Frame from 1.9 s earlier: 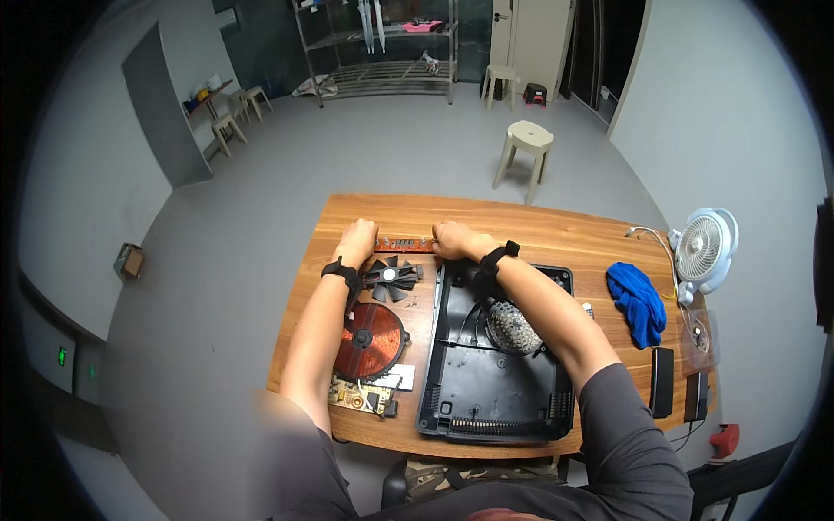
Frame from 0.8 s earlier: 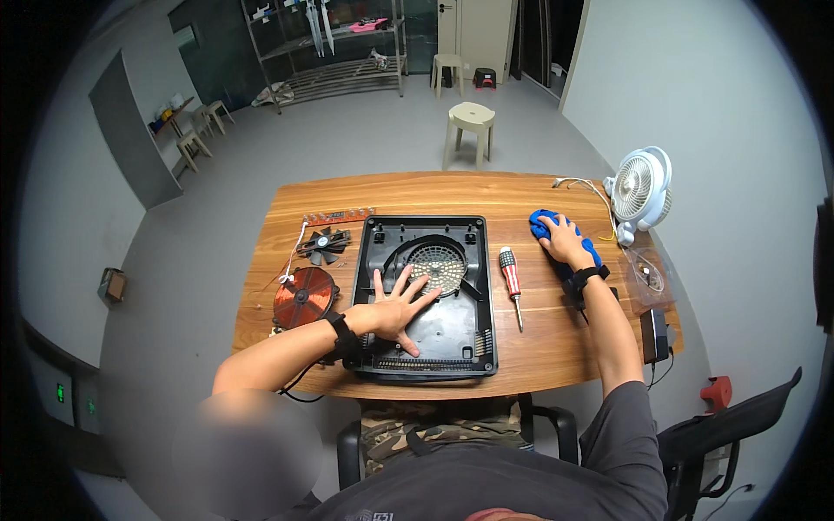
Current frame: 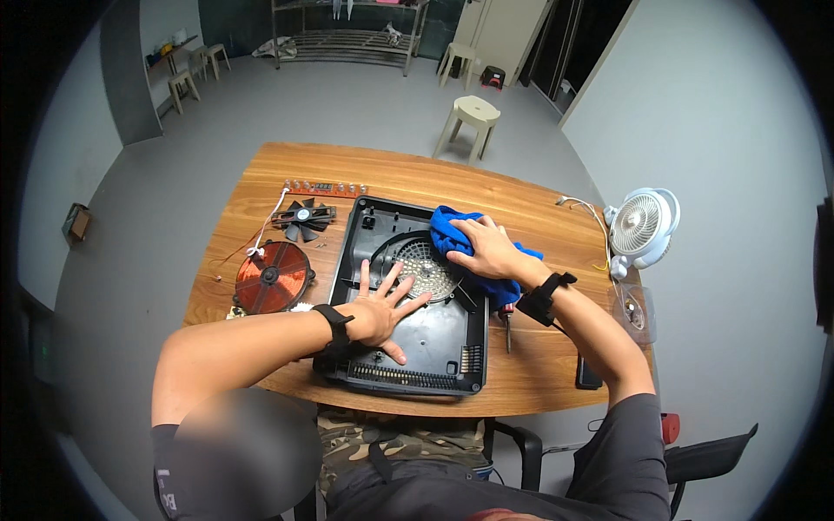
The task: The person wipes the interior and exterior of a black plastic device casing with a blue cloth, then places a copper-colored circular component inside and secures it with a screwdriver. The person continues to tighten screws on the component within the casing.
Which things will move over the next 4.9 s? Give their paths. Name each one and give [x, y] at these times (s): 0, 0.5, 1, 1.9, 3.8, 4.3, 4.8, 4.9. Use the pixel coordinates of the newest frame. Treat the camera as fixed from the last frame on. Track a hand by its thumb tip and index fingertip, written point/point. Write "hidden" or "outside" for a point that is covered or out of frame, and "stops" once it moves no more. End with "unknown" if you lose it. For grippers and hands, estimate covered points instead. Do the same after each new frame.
blue cloth: [480, 255] [481, 259] [485, 260] [486, 259] [488, 259] [478, 280] [461, 253] [435, 250]
right hand: [452, 258]/[452, 222] [449, 256]/[447, 222] [446, 255]/[449, 222] [446, 251]/[449, 222] [447, 249]/[449, 221] [447, 278]/[447, 257] [431, 219]/[435, 204] [415, 224]/[418, 199]

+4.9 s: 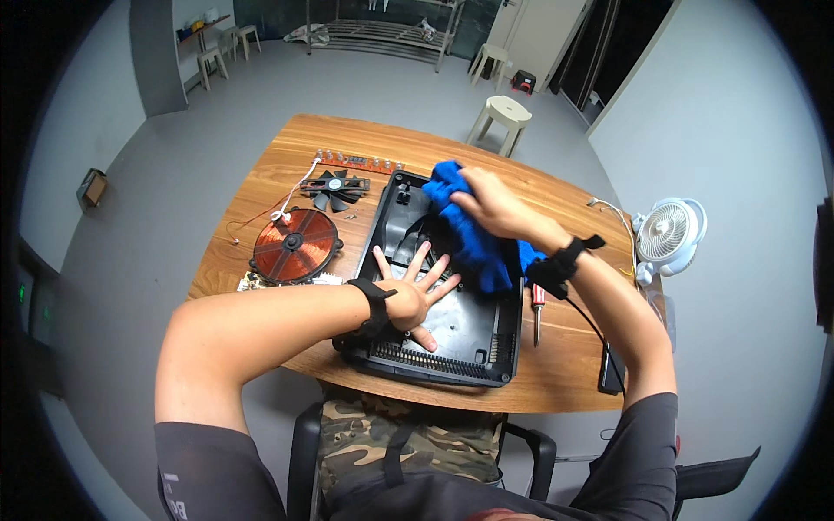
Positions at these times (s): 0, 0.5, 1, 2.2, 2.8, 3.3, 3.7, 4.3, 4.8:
right hand: [452, 205]/[456, 181] [447, 226]/[440, 193] [431, 201]/[425, 176] [394, 222]/[396, 200] [393, 217]/[398, 201] [393, 221]/[398, 201] [392, 218]/[399, 202] [394, 217]/[398, 199] [403, 197]/[409, 183]

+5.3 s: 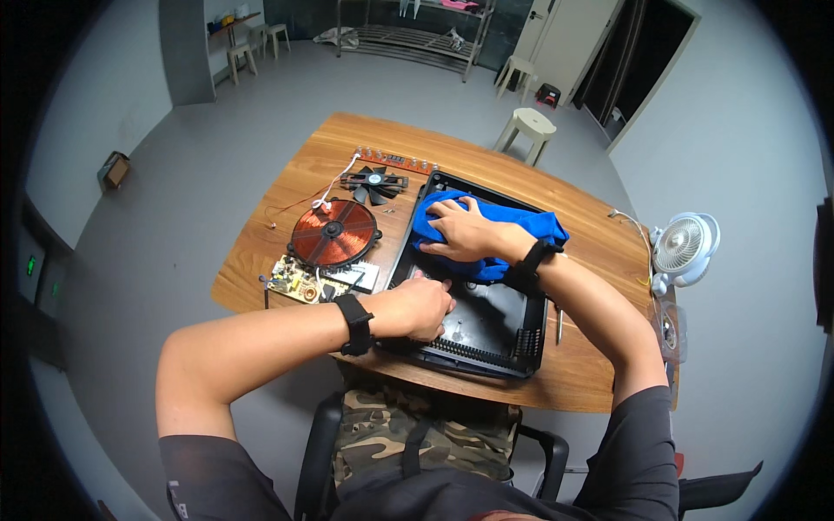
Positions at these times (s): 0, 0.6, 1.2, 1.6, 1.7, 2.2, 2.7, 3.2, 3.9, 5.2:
blue cloth: [489, 233] [481, 236] [497, 242] [498, 240] [497, 240] [502, 238] [511, 279] [515, 300] [514, 295] [478, 291]
left hand: [434, 332]/[445, 307] [433, 333]/[445, 307] [433, 333]/[444, 306] [431, 332]/[444, 304] [430, 333]/[443, 304] [433, 332]/[442, 306] [431, 332]/[442, 305] [434, 334]/[443, 305] [431, 333]/[437, 310] [386, 275]/[372, 280]
right hand: [424, 253]/[435, 233] [414, 253]/[419, 233] [449, 275]/[445, 251] [448, 262]/[443, 242] [453, 253]/[451, 236] [457, 275]/[467, 258] [489, 294]/[489, 273] [498, 342]/[490, 319] [489, 338]/[475, 323] [453, 322]/[437, 307]

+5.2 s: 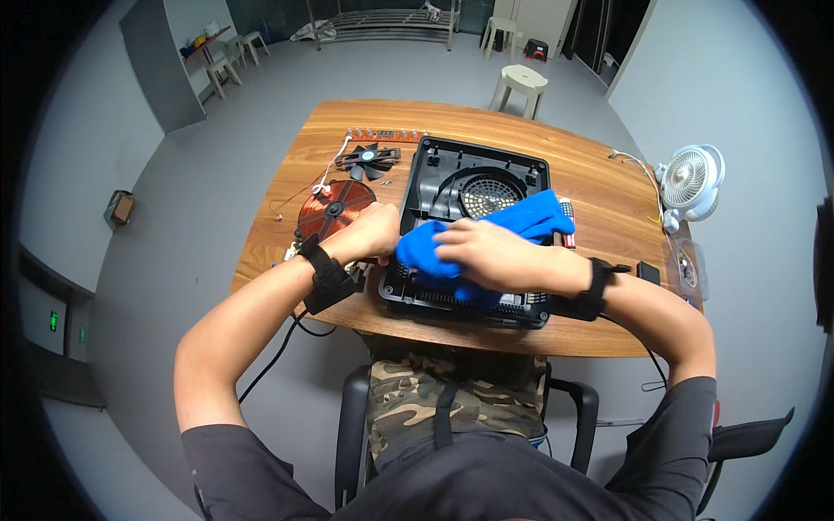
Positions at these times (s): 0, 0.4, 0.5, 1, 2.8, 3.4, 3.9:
blue cloth: [482, 242] [482, 246] [482, 245] [485, 240] [611, 253] stops
left hand: [393, 242]/[381, 249] [404, 246]/[381, 252] [404, 246]/[381, 252] [401, 246]/[388, 249] [483, 218]/[452, 208] [547, 231]/[520, 194] [549, 213]/[529, 187]
right hand: [462, 277]/[444, 264] [435, 299]/[422, 277] [436, 297]/[425, 275] [454, 258]/[440, 243] [604, 251]/[611, 233] [589, 252]/[600, 237] [587, 252]/[599, 236]

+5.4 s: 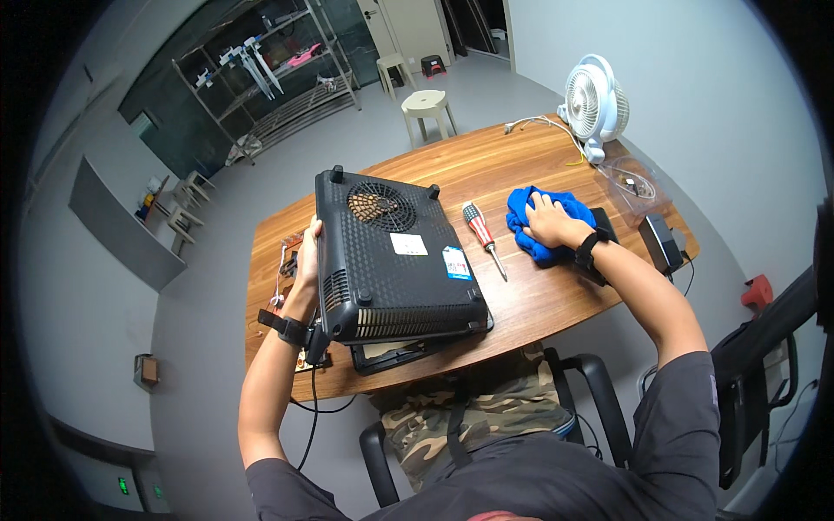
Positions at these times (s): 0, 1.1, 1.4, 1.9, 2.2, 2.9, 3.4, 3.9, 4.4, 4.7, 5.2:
blue cloth: [547, 224] [502, 186] [423, 220] [442, 226] [443, 226] [445, 229] [421, 222] [385, 229] [380, 215] [379, 223] [388, 239]
black plastic device casing: [396, 258] [410, 277] [409, 276] [406, 279] stops
left hand: [319, 218]/[339, 220] [363, 273]/[339, 275] [365, 277]/[339, 275] [365, 283]/[344, 274] [357, 272]/[341, 262] unknown
right hand: [525, 233]/[530, 210] [485, 174]/[486, 148] [403, 206]/[397, 182] [419, 215]/[416, 192] [424, 211]/[417, 189] [423, 212]/[414, 195] [384, 215]/[380, 207] [340, 248]/[338, 240] [348, 260]/[335, 257] [349, 264]/[339, 256] [345, 278]/[347, 269]

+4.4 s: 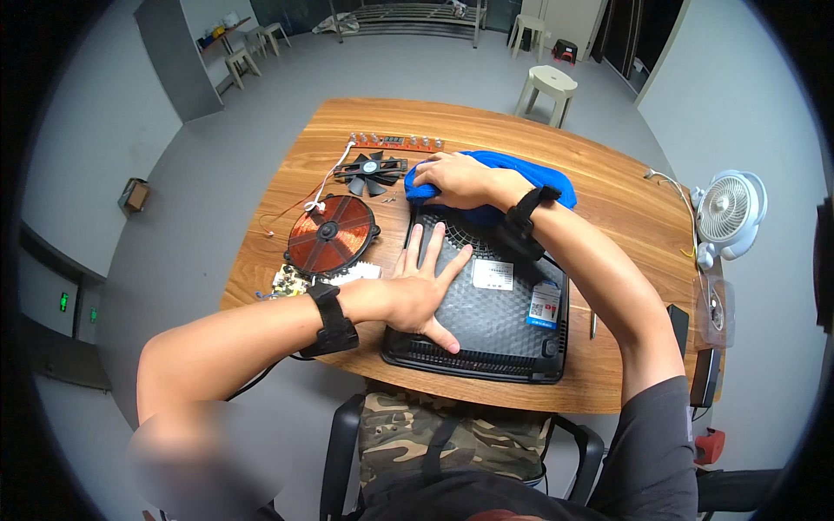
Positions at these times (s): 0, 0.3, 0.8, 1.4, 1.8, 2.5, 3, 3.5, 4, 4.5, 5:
blue cloth: [493, 177] [497, 191] [492, 212] [496, 216] [528, 217] [553, 236] [569, 255] [570, 258] [551, 315] [546, 313] [542, 317]
left hand: [451, 354]/[466, 248] [455, 352]/[465, 249] [456, 349]/[463, 254] [447, 360]/[469, 271] [445, 361]/[471, 269] [440, 363]/[467, 270] stops
right hand: [425, 204]/[411, 191] [433, 215]/[424, 197] [415, 226]/[420, 214] [438, 255]/[443, 227] [490, 237]/[487, 210] [516, 230]/[530, 214] [543, 272]/[545, 242] [533, 289]/[540, 267] [516, 379]/[496, 364] [552, 372]/[530, 370] [507, 380]/[478, 369]

